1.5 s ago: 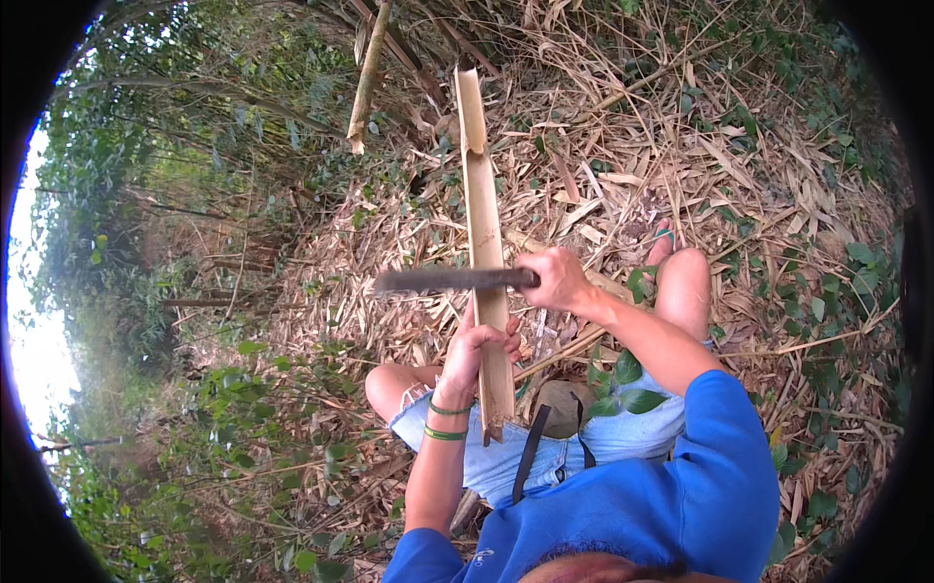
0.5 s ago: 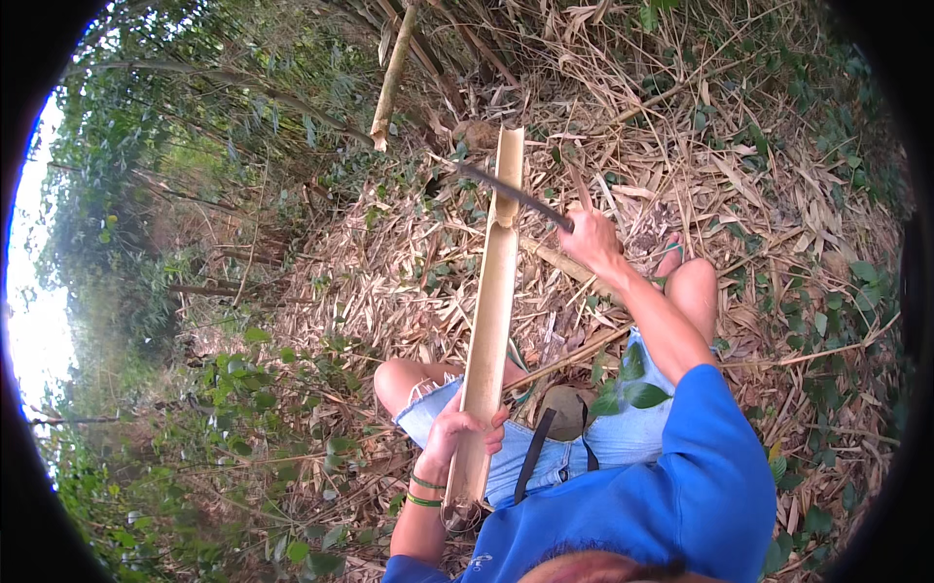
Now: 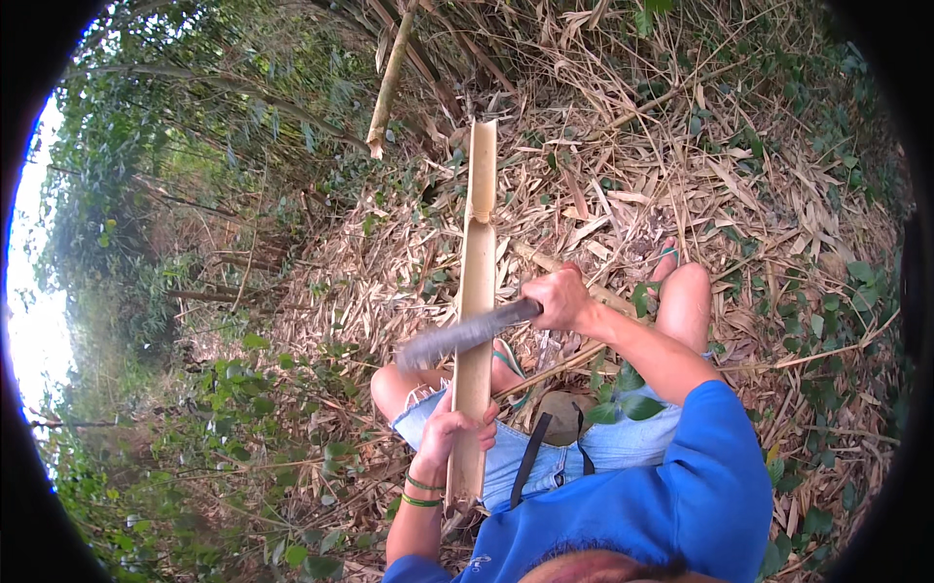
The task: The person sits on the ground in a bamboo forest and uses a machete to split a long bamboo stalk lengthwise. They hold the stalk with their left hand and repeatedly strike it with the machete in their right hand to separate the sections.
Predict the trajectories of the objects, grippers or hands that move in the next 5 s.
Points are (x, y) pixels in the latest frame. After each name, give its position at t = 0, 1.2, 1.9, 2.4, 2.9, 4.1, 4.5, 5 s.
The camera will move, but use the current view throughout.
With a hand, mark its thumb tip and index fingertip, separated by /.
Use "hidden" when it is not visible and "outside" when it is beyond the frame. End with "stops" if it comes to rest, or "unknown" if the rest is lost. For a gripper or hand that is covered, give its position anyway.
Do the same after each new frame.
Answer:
split bamboo half: (476, 309) (484, 331) (488, 326) (478, 321) (494, 335) (491, 381) (480, 358) (480, 353)
machete: (489, 324) (508, 253) (512, 234) (487, 280) (533, 205) (545, 198) (516, 310) (506, 270)
left hand: (473, 427)/(485, 381) (473, 452)/(486, 399) (475, 444)/(487, 392) (473, 439)/(483, 383) (474, 468)/(488, 407) (459, 516)/(478, 458) (460, 490)/(480, 446) (467, 470)/(485, 427)
right hand: (528, 291)/(538, 293) (538, 264)/(548, 269) (540, 252)/(551, 258) (527, 274)/(534, 275) (556, 230)/(566, 236) (578, 222)/(584, 227) (550, 284)/(557, 286) (543, 271)/(554, 275)

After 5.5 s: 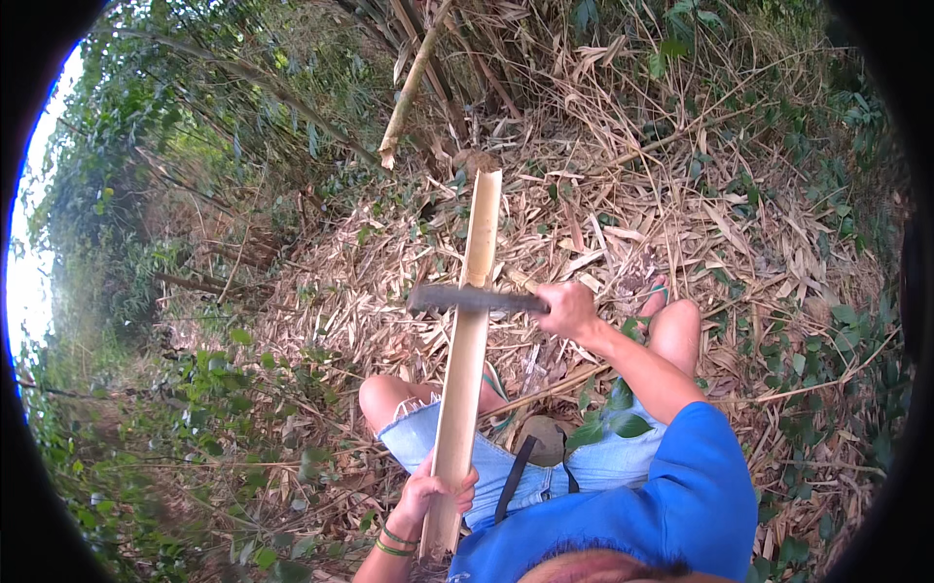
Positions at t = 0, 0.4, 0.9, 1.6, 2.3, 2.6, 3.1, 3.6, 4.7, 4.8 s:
split bamboo half: (466, 361) (468, 365) (472, 361) (476, 365) (476, 374) (473, 374) (470, 376) (500, 328) (490, 304) (496, 310)
machete: (496, 300) (520, 247) (499, 296) (506, 263) (512, 294) (521, 252) (545, 233) (552, 233) (535, 232) (547, 212)
left hand: (451, 492)/(468, 450) (446, 506)/(463, 468) (453, 503)/(465, 457) (456, 502)/(470, 448) (451, 512)/(469, 467) (453, 513)/(467, 472) (444, 517)/(461, 485) (476, 444)/(498, 416) (512, 388)/(501, 360) (512, 392)/(500, 362)
right hand: (530, 302)/(542, 305) (554, 274)/(559, 280) (540, 283)/(547, 288) (544, 285)/(549, 287) (553, 271)/(554, 273) (559, 261)/(562, 269) (571, 251)/(575, 258) (542, 259)/(529, 266) (556, 260)/(560, 270) (557, 259)/(561, 268)

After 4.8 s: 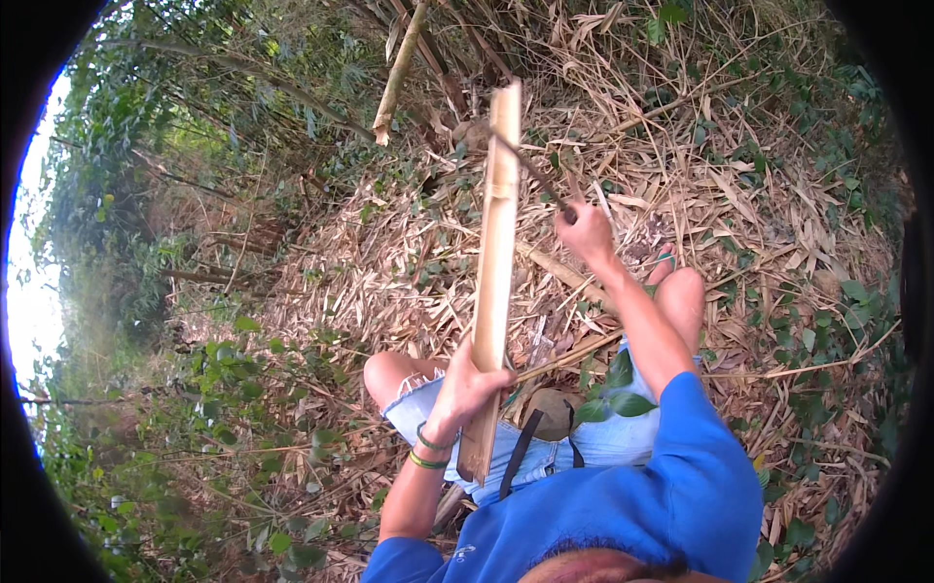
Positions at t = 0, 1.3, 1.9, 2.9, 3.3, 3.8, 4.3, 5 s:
split bamboo half: (493, 283) (461, 302) (459, 303) (469, 324) (450, 319) (475, 345) (471, 337) (470, 349)
machete: (543, 181) (486, 266) (498, 270) (489, 270) (474, 296) (514, 210) (506, 223) (507, 246)
left hand: (512, 367)/(500, 336) (490, 388)/(476, 354) (485, 407)/(466, 371) (483, 431)/(466, 398) (478, 423)/(461, 390) (489, 451)/(476, 410) (479, 456)/(466, 420) (476, 471)/(458, 440)
right hand: (556, 228)/(561, 238) (529, 276)/(540, 283) (537, 264)/(545, 271) (532, 273)/(540, 276) (521, 286)/(531, 293) (548, 243)/(553, 250) (545, 244)/(551, 252) (554, 249)/(563, 254)

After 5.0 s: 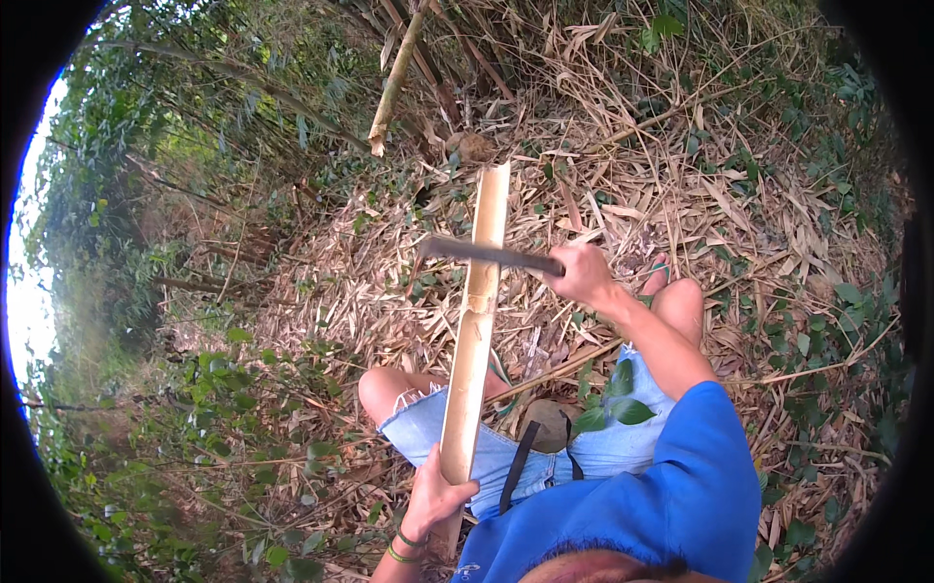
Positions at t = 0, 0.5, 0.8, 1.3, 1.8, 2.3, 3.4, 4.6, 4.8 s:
split bamboo half: (470, 361) (503, 353) (513, 356) (519, 360) (469, 347) (443, 336) (469, 349) (488, 356) (484, 348)
machete: (508, 258) (578, 200) (583, 212) (580, 213) (568, 232) (551, 218) (499, 254) (502, 249) (483, 294)
left hand: (477, 484)/(459, 453) (488, 482)/(462, 457) (497, 477)/(468, 451) (512, 407)/(525, 395) (489, 380)/(487, 371) (467, 380)/(466, 367) (494, 367)/(487, 361) (506, 394)/(503, 380) (506, 399)/(502, 383)
right hand: (555, 261)/(563, 265) (563, 223)/(555, 235) (553, 240)/(561, 247) (554, 233)/(554, 243) (566, 254)/(581, 229) (553, 248)/(567, 255) (525, 275)/(544, 272) (538, 275)/(550, 281) (533, 283)/(546, 289)

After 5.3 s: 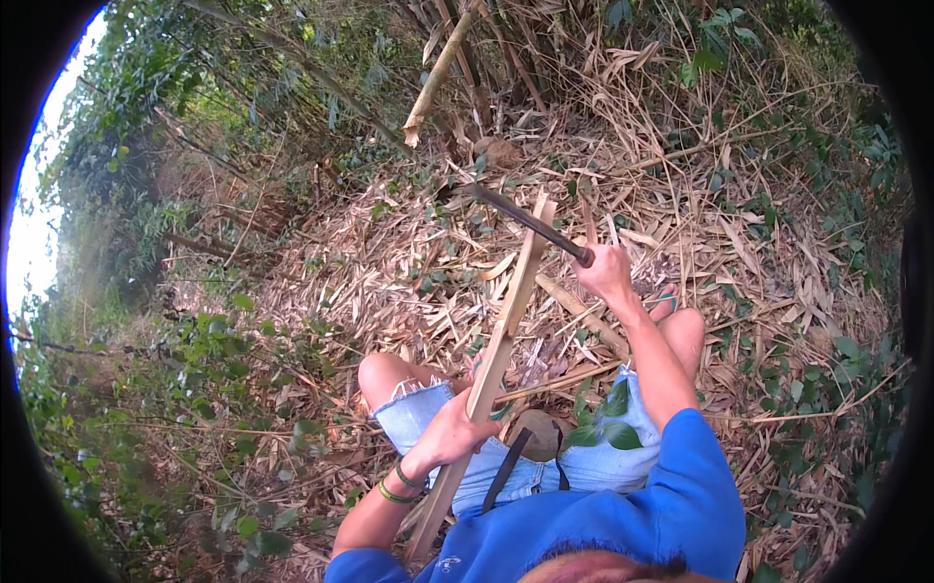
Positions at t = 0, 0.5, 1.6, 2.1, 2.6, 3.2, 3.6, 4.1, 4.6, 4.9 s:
split bamboo half: (493, 370) (487, 371) (463, 362) (476, 354) (475, 354) (476, 366) (482, 372) (480, 367) (460, 339) (479, 345)
machete: (546, 232) (555, 215) (549, 221) (488, 309) (499, 294) (508, 294) (546, 239) (605, 205) (541, 234) (485, 310)
left hand: (502, 425)/(497, 405) (491, 440)/(487, 412) (483, 371)/(477, 351) (496, 388)/(471, 354) (496, 385)/(464, 342) (495, 401)/(467, 363) (494, 417)/(473, 381) (485, 426)/(463, 381) (475, 369)/(460, 348) (492, 371)/(471, 347)
right hand: (571, 266)/(581, 277) (575, 255)/(581, 263) (556, 264)/(571, 273) (534, 297)/(547, 297) (541, 292)/(553, 299) (557, 280)/(567, 288) (570, 263)/(579, 268) (605, 238)/(611, 243) (561, 270)/(573, 279) (538, 291)/(551, 298)

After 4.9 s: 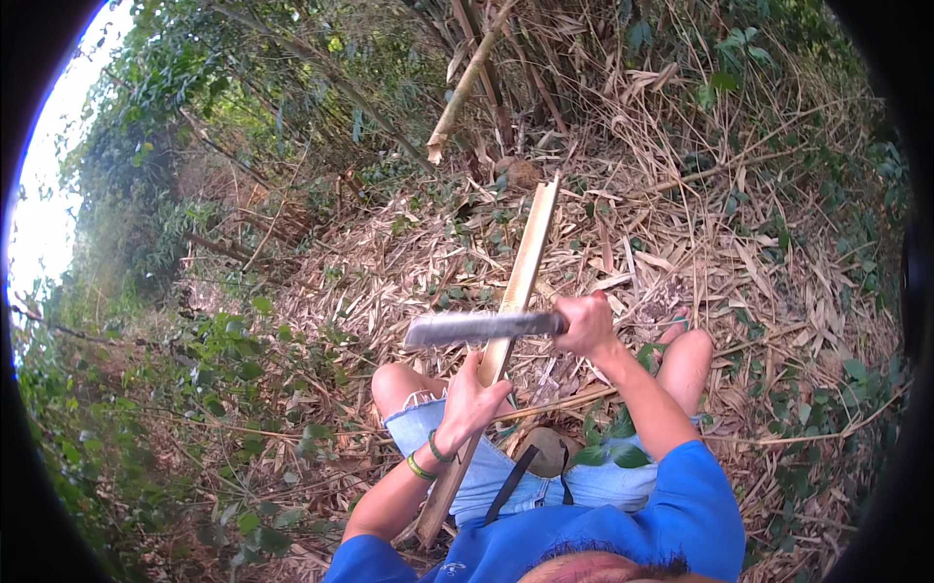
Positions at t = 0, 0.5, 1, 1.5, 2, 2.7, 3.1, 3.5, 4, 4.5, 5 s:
split bamboo half: (495, 359) (480, 380) (460, 389) (452, 368) (486, 361) (477, 382) (485, 387) (493, 400) (490, 376) (492, 389) (496, 402)
machete: (504, 325) (571, 246) (612, 246) (530, 279) (470, 374) (492, 346) (537, 269) (612, 223) (515, 301) (511, 325) (551, 260)
left hand: (507, 384)/(487, 360) (487, 407)/(465, 381) (466, 430)/(448, 404) (450, 377)/(459, 373) (505, 398)/(502, 381) (489, 425)/(490, 402) (483, 454)/(489, 429) (490, 456)/(496, 409) (506, 377)/(505, 364) (514, 399)/(510, 386) (511, 426)/(510, 397)
right hand: (556, 309)/(568, 316) (594, 284)/(603, 293) (613, 271)/(618, 281) (554, 312)/(564, 317) (522, 342)/(534, 347) (544, 316)/(554, 324) (568, 292)/(577, 303) (599, 270)/(606, 283) (541, 319)/(558, 323) (553, 314)/(564, 317) (570, 294)/(580, 298)

